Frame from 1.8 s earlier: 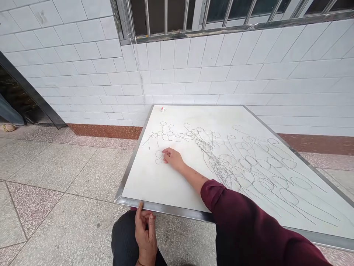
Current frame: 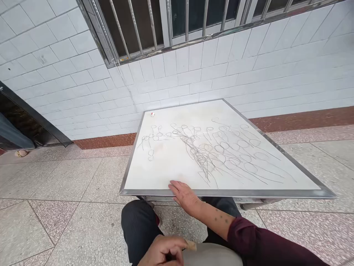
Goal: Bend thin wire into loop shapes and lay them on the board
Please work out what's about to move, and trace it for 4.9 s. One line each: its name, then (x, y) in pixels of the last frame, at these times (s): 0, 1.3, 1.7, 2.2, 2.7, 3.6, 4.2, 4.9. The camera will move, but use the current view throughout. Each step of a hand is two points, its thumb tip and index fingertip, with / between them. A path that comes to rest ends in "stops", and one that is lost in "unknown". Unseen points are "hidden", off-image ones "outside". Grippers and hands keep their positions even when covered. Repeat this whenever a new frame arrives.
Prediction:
thin wire loop piece: hidden (145, 140) (144, 146) (153, 190) (164, 197) (168, 196) (175, 202) (176, 207)
left hand: (183, 257)/(190, 243) (182, 213)/(181, 208) (179, 219)/(181, 220) (152, 183)/(146, 172) (156, 186)/(148, 176) (162, 188)/(150, 175) (172, 202)/(159, 181) (174, 206)/(158, 183)
right hand: (174, 196)/(168, 187) (144, 146)/(145, 146) (149, 153)/(152, 156) (163, 197)/(166, 201) (169, 209)/(166, 199) (182, 207)/(175, 205) (185, 203)/(176, 197) (180, 207)/(176, 212)

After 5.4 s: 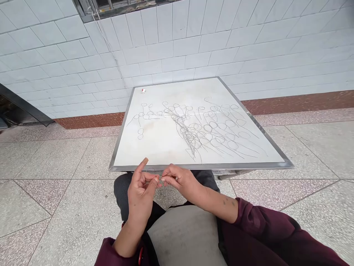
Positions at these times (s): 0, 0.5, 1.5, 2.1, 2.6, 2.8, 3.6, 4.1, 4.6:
thin wire loop piece: (160, 180) (160, 179) (159, 179) (161, 180) (164, 174) (164, 168) (161, 159) (150, 138) (148, 136)
left hand: (159, 177)/(147, 159) (158, 177)/(151, 161) (157, 178)/(148, 162) (164, 186)/(155, 163) (162, 176)/(151, 158) (166, 181)/(152, 161) (161, 173)/(151, 161) (156, 171)/(152, 163) (157, 167)/(155, 161)
right hand: (162, 177)/(163, 181) (162, 177)/(163, 181) (162, 177)/(163, 182) (161, 176)/(160, 180) (165, 169)/(162, 168) (167, 167)/(164, 165) (164, 156)/(165, 159) (153, 131)/(153, 133) (150, 130)/(150, 132)

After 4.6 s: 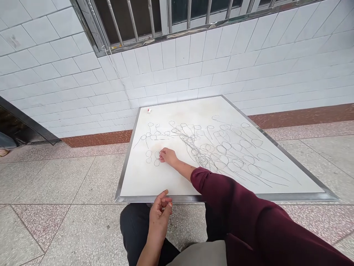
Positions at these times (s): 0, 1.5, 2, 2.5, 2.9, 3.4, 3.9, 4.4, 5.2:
thin wire loop piece: (142, 140) (142, 137) (141, 137) (145, 164) (161, 190) (174, 191) (170, 196) (168, 198) (178, 197)
left hand: (172, 201)/(168, 192) (154, 185)/(153, 181) (154, 183)/(154, 181) (145, 177)/(142, 170) (163, 196)/(159, 187) (169, 199)/(165, 188) (166, 202)/(162, 188) (170, 207)/(159, 187) (165, 203)/(160, 191)
right hand: (159, 152)/(159, 154) (144, 139)/(144, 136) (144, 136)/(142, 137) (153, 165)/(155, 166) (172, 192)/(171, 196) (181, 198)/(180, 198) (175, 208)/(172, 208) (175, 204)/(171, 205) (180, 196)/(179, 195)

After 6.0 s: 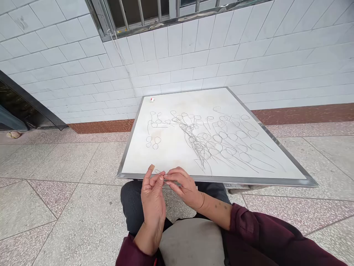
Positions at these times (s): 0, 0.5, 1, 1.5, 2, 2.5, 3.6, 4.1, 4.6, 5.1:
thin wire loop piece: (163, 174) (161, 175) (158, 175) (159, 177) (162, 185) (165, 185) (167, 184) (163, 182) (162, 183) (162, 194)
left hand: (161, 177)/(152, 166) (157, 176)/(146, 164) (152, 172)/(140, 162) (151, 176)/(138, 163) (160, 188)/(144, 165) (161, 189)/(144, 168) (163, 187)/(158, 167) (158, 184)/(152, 166) (157, 182)/(150, 165) (160, 187)/(154, 166)
right hand: (168, 182)/(164, 179) (169, 182)/(162, 179) (171, 179)/(163, 173) (172, 175)/(166, 174) (174, 179)/(164, 171) (173, 185)/(165, 185) (172, 184)/(171, 184) (169, 182)/(166, 182) (168, 185)/(163, 186) (167, 177)/(161, 173)

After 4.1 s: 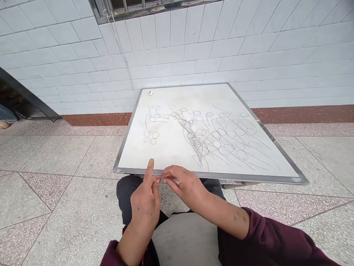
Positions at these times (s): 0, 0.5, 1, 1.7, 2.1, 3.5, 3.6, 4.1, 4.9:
thin wire loop piece: (161, 178) (160, 179) (159, 190) (158, 173) (162, 178) (165, 182) (164, 183) (161, 186) (163, 187)
left hand: (155, 180)/(150, 161) (155, 178)/(148, 161) (157, 184)/(152, 161) (148, 176)/(152, 167) (161, 182)/(158, 170) (164, 186)/(156, 168) (164, 185)/(154, 167) (160, 188)/(152, 169) (161, 189)/(152, 170)
right hand: (167, 178)/(164, 178) (165, 181)/(161, 182) (165, 173)/(159, 168) (168, 171)/(165, 173) (166, 175)/(163, 176) (166, 177)/(162, 178) (165, 180)/(161, 177) (163, 191)/(157, 175) (165, 189)/(159, 177)

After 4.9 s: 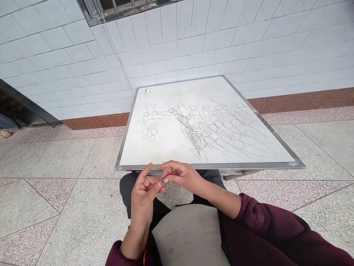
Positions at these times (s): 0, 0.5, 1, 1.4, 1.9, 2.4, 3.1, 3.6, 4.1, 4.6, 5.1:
thin wire loop piece: (162, 179) (166, 179) (165, 178) (164, 176) (162, 177) (157, 175) (141, 149) (136, 139) stops
left hand: (161, 181)/(151, 165) (164, 182)/(155, 164) (163, 180)/(149, 162) (161, 178)/(148, 161) (157, 179)/(146, 165) (157, 178)/(149, 166) (136, 152)/(131, 147) (132, 137)/(130, 137) (133, 139)/(130, 137) (136, 143)/(130, 137) (137, 152)/(131, 144)
right hand: (164, 181)/(158, 170) (167, 174)/(164, 170) (169, 173)/(166, 170) (169, 172)/(165, 169) (169, 168)/(164, 171) (171, 162)/(163, 168) (154, 155)/(150, 154) (155, 160)/(153, 161) (155, 160)/(153, 161) (155, 160)/(153, 161) (155, 167)/(153, 167)

